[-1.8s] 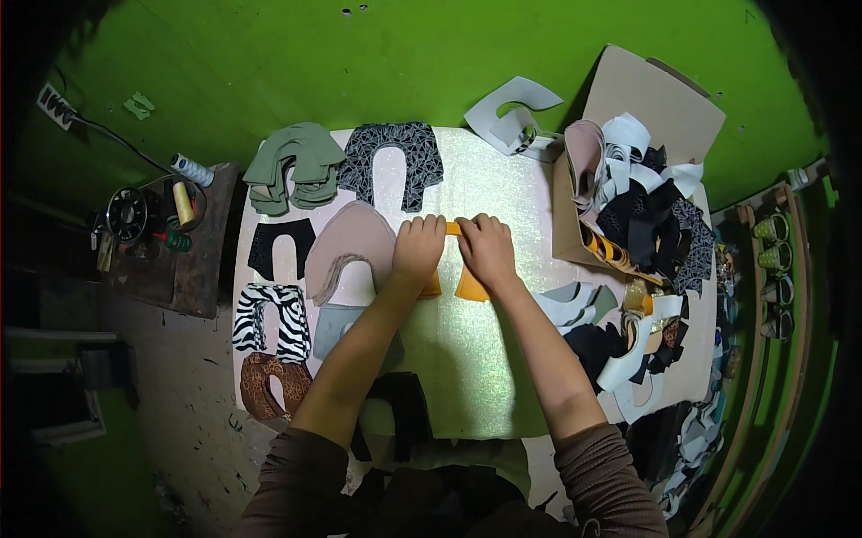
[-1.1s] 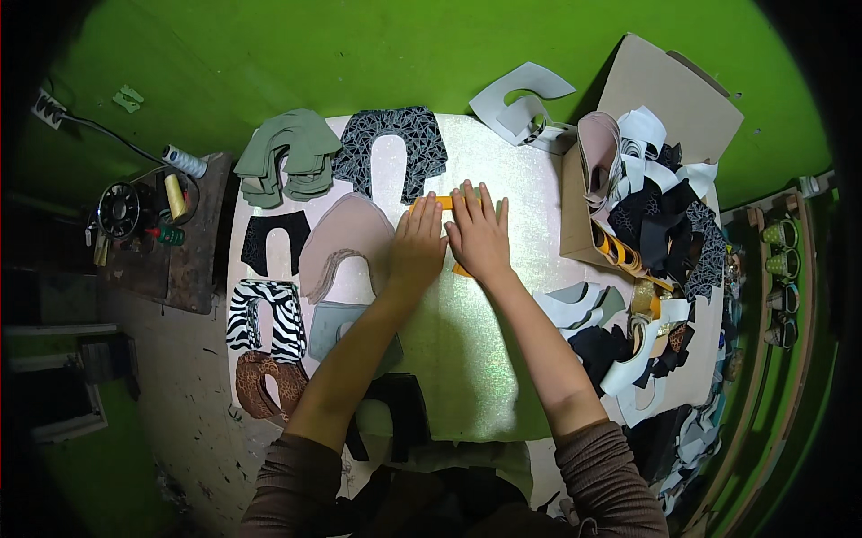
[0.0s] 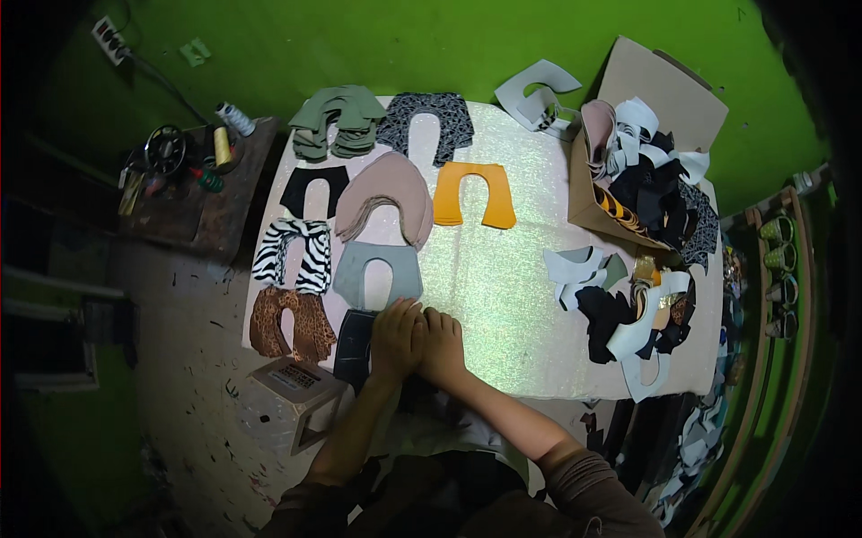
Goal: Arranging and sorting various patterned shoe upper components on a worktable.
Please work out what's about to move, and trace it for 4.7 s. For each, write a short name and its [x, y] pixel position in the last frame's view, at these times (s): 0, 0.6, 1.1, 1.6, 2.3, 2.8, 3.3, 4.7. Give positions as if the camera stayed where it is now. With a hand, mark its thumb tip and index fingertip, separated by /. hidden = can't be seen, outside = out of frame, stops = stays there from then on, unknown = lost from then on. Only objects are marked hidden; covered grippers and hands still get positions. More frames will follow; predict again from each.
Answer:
glossy dark grey leather shoe upper stack: [377, 342] [458, 320] [480, 262] [472, 241] [479, 239] stops
black patterned shoe upper: [602, 309] [602, 309] [602, 309] [602, 309] [602, 309] [602, 309] [602, 309] [627, 286]
left hand: [419, 323]/[417, 304] [452, 347]/[448, 324] [466, 299]/[467, 273] [459, 273]/[460, 253] [468, 265]/[466, 233] [472, 303]/[473, 272] [531, 321]/[535, 296] [616, 308]/[604, 276]
right hand: [410, 340]/[419, 315] [473, 329]/[486, 302] [493, 277]/[499, 244] [489, 261]/[494, 232] [479, 263]/[491, 234] [487, 300]/[499, 272] [540, 331]/[539, 322] [645, 283]/[638, 276]

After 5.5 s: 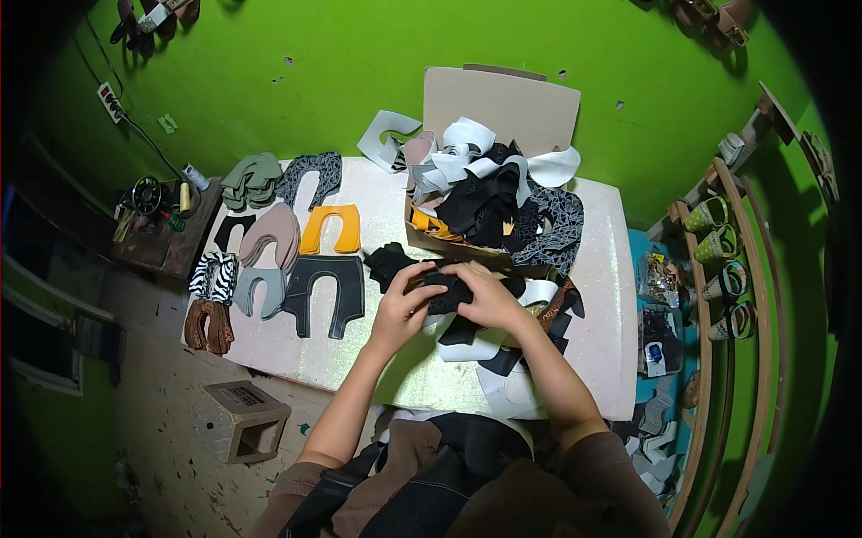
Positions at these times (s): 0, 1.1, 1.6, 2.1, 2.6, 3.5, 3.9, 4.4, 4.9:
black patterned shoe upper: [442, 291] [448, 314] [425, 294] [330, 267] [237, 230] [244, 226] [241, 223] stops
left hand: [424, 301]/[440, 284] [445, 310]/[439, 301] [403, 293]/[411, 287] [307, 270]/[325, 272] [219, 236]/[223, 236] [232, 234]/[230, 232] [240, 232]/[237, 231] [303, 250]/[305, 246] [385, 282]/[383, 266]
right hand: [453, 306]/[445, 261] [465, 320]/[457, 273] [448, 310]/[448, 302] [353, 277]/[350, 273] [253, 235]/[254, 232] [264, 228]/[261, 218] [252, 236]/[251, 232] [316, 258]/[311, 249] [397, 277]/[398, 261]

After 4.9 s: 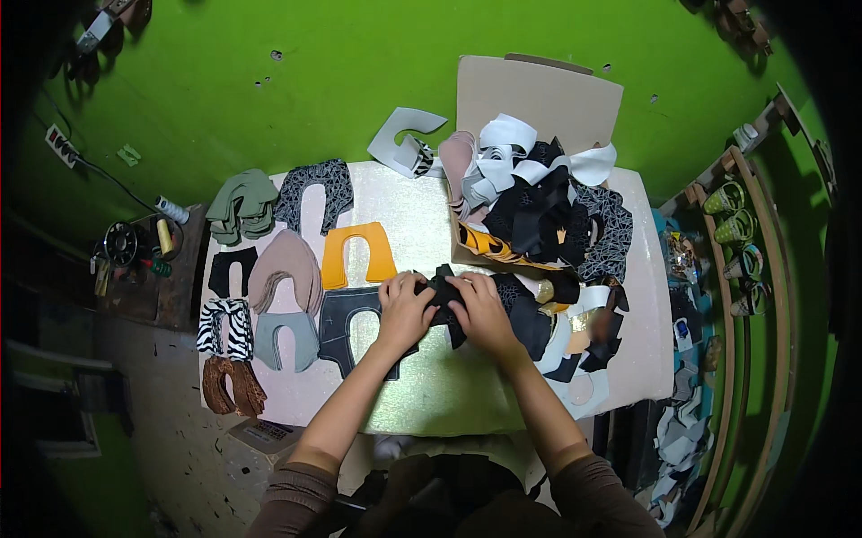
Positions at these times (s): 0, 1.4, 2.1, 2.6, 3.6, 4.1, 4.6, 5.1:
black patterned shoe upper: [443, 299] [452, 306] [450, 315] [457, 310] [252, 287] [244, 260] [236, 258] [232, 259]
left hand: [436, 309]/[431, 292] [442, 295]/[455, 290] [420, 281]/[450, 287] [443, 302]/[453, 309] [227, 286]/[238, 287] [227, 265]/[229, 265] [231, 269]/[229, 258] [248, 288]/[248, 282]
right hand: [454, 305]/[453, 288] [472, 309]/[475, 279] [470, 321]/[466, 309] [457, 310]/[455, 279] [280, 289]/[280, 286] [262, 265]/[268, 254] [255, 263]/[254, 257] [259, 291]/[258, 286]

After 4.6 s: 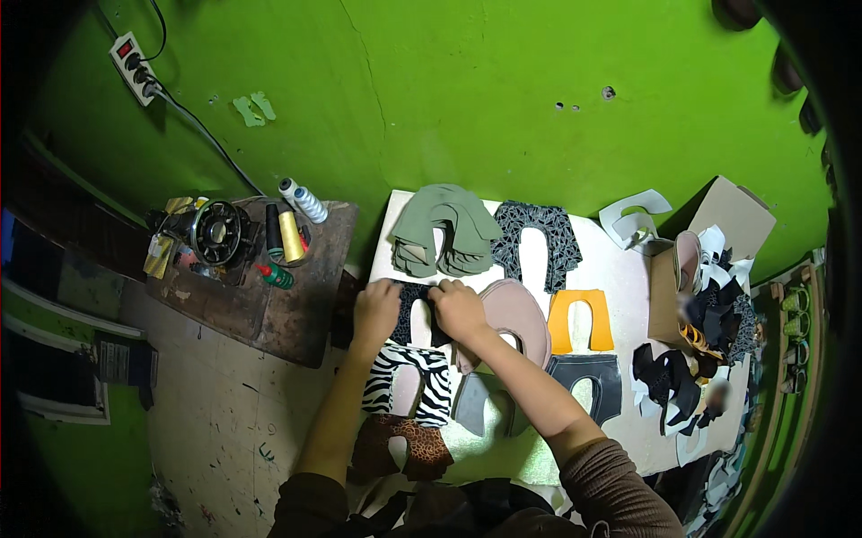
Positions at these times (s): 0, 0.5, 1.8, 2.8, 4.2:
black patterned shoe upper: hidden hidden [660, 382] [683, 393] [662, 415]
left hand: [397, 300]/[395, 286] [449, 339]/[447, 330] [643, 389]/[651, 366] [673, 388]/[676, 377] [659, 402]/[655, 392]
right hand: [443, 303]/[440, 294] [464, 345]/[462, 338] [659, 380]/[659, 370] [694, 378]/[702, 360] [669, 406]/[672, 387]

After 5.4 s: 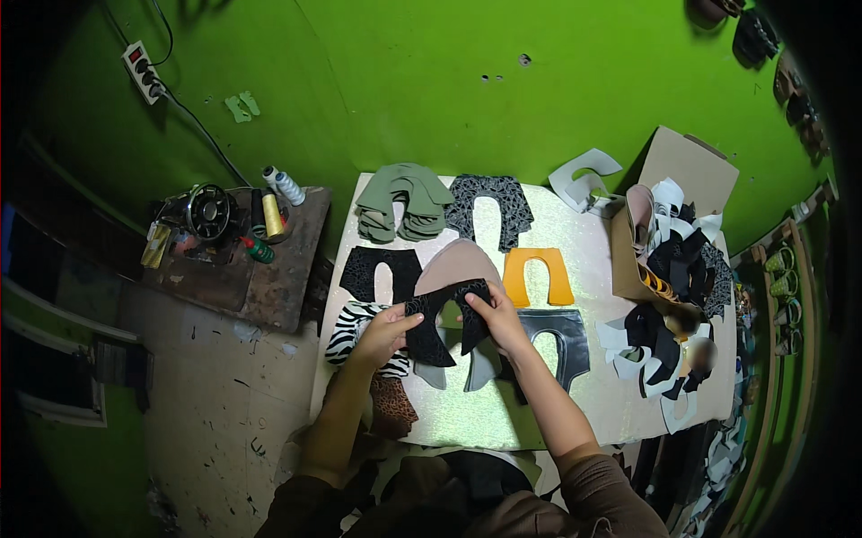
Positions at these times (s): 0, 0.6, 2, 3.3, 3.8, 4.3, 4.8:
black patterned shoe upper: [447, 299] [381, 260] stops
black patterned shoe upper: hidden hidden hidden [631, 325] [627, 331] [628, 356] [608, 357]
left hand: [420, 315]/[427, 305] [355, 260]/[354, 259] [395, 294]/[393, 277] [621, 346]/[621, 321] [627, 334]/[619, 322] [636, 368]/[629, 348] [607, 372]/[605, 357]
right hand: [466, 299]/[463, 292] [412, 270]/[417, 250] [425, 305]/[416, 294] [639, 335]/[642, 318] [645, 336]/[644, 329] [641, 348]/[636, 335] [626, 346]/[623, 343]

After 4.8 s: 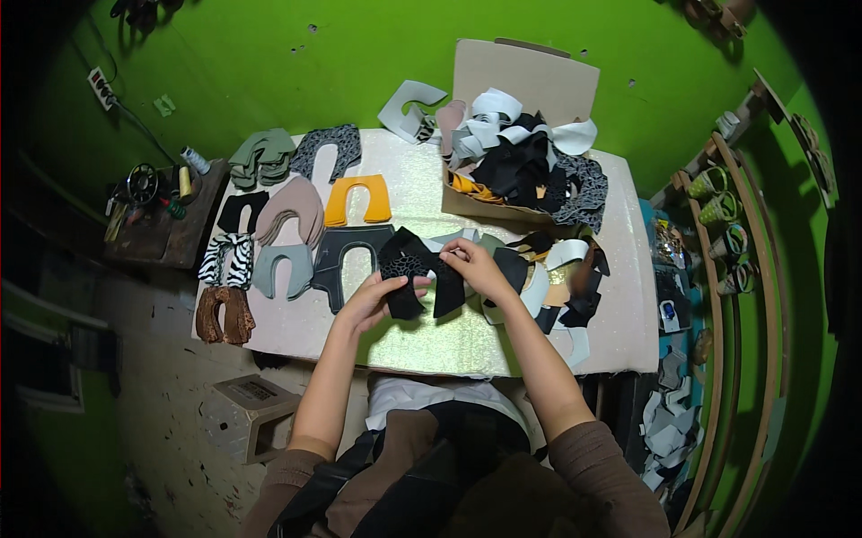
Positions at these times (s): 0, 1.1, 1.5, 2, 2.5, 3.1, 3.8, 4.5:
black patterned shoe upper: [416, 265] [371, 263] [401, 270] [411, 259] [376, 249] [270, 232] [253, 206] [255, 207]
left hand: [404, 276]/[413, 266] [343, 249]/[365, 256] [384, 241]/[405, 251] [390, 252]/[397, 267] [349, 245]/[359, 253] [256, 243]/[265, 237] [239, 212]/[243, 213] [239, 215]/[237, 208]
right hand: [443, 256]/[444, 255] [412, 250]/[410, 247] [416, 257]/[410, 252] [420, 267]/[420, 246] [407, 263]/[379, 256] [283, 245]/[277, 233] [262, 208]/[262, 210] [272, 212]/[272, 192]

